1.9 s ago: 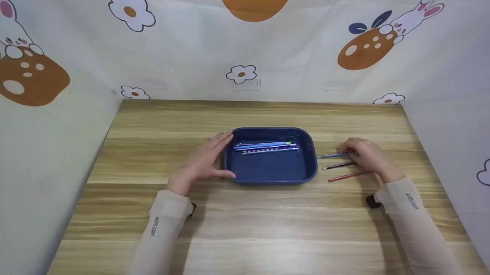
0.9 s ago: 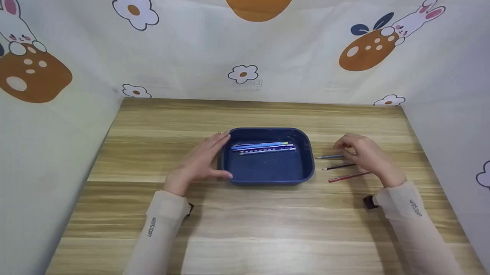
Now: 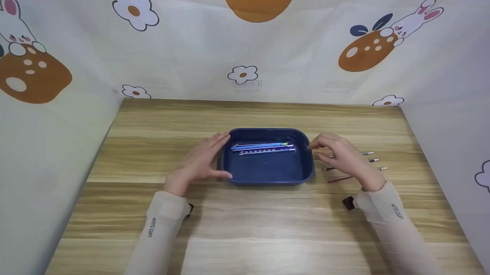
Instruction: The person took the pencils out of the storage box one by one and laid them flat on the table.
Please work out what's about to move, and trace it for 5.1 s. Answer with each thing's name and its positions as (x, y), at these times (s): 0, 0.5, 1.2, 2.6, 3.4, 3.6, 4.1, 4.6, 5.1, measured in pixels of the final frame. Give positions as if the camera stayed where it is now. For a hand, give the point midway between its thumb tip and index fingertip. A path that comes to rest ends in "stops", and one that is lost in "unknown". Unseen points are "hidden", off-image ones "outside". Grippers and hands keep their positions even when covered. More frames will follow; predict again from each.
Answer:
teal pencil with white eraser: (267, 152) (267, 152) (267, 152) (269, 155) (269, 160) (269, 160) (273, 160) (281, 162) (292, 164)
right hand: (309, 154) (290, 155) (270, 158) (267, 158) (266, 160) (266, 161) (271, 161) (279, 163) (291, 166)

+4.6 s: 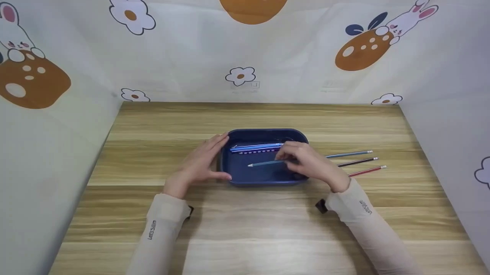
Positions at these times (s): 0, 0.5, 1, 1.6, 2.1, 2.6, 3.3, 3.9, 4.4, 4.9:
teal pencil with white eraser: (279, 162) (290, 164) (319, 169) (343, 178) (351, 184) (355, 188) (358, 183) stops
right hand: (277, 163) (290, 166) (319, 173) (342, 181) (350, 187) (354, 192) (357, 185) (358, 184) stops

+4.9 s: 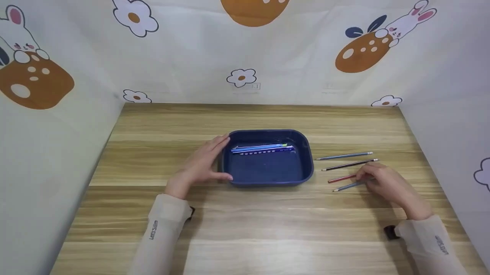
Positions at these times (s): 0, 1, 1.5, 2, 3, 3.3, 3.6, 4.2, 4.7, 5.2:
purple dotted pencil: (267, 152) (267, 152) (267, 152) (267, 152) (267, 152) (267, 152) (267, 152) (272, 161) stops
right hand: (360, 181) (343, 175) (321, 168) (300, 163) (274, 158) (270, 159) (269, 159) (276, 158) stops

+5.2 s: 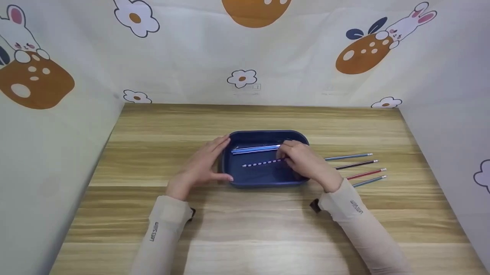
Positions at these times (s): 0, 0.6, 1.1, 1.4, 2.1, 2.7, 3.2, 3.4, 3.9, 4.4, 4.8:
purple dotted pencil: (272, 161) (278, 165) (290, 169) (299, 170) (331, 184) (350, 196) (357, 199) (361, 195) (364, 189) stops
right hand: (279, 160) (287, 165) (300, 170) (307, 171) (337, 188) (358, 201) (365, 202) (369, 197) (373, 188) (374, 186) (370, 182)

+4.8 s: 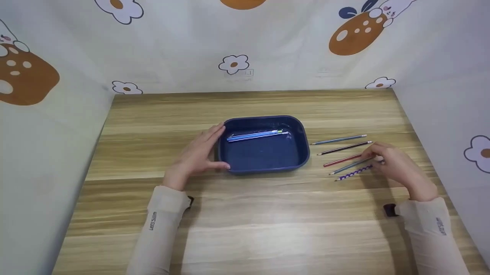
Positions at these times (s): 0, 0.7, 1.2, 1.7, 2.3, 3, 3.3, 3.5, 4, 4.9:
dark purple striped pencil: (256, 137) (256, 137) (256, 137) (256, 137) (256, 137) (256, 137) (259, 140) (259, 144) (261, 148) (263, 151)
right hand: (364, 162) (335, 151) (310, 145) (285, 143) (269, 144) (264, 144) (266, 145) (267, 146) (268, 148) (271, 151)

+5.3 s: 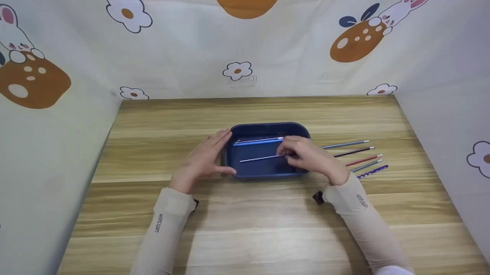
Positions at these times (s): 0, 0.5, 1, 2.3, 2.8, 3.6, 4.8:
dark purple striped pencil: (269, 157) (286, 160) (316, 165) (367, 192) (368, 185) (368, 183) (362, 185)
right hand: (279, 158) (297, 161) (326, 169) (376, 196) (376, 185) (372, 180) (337, 171)

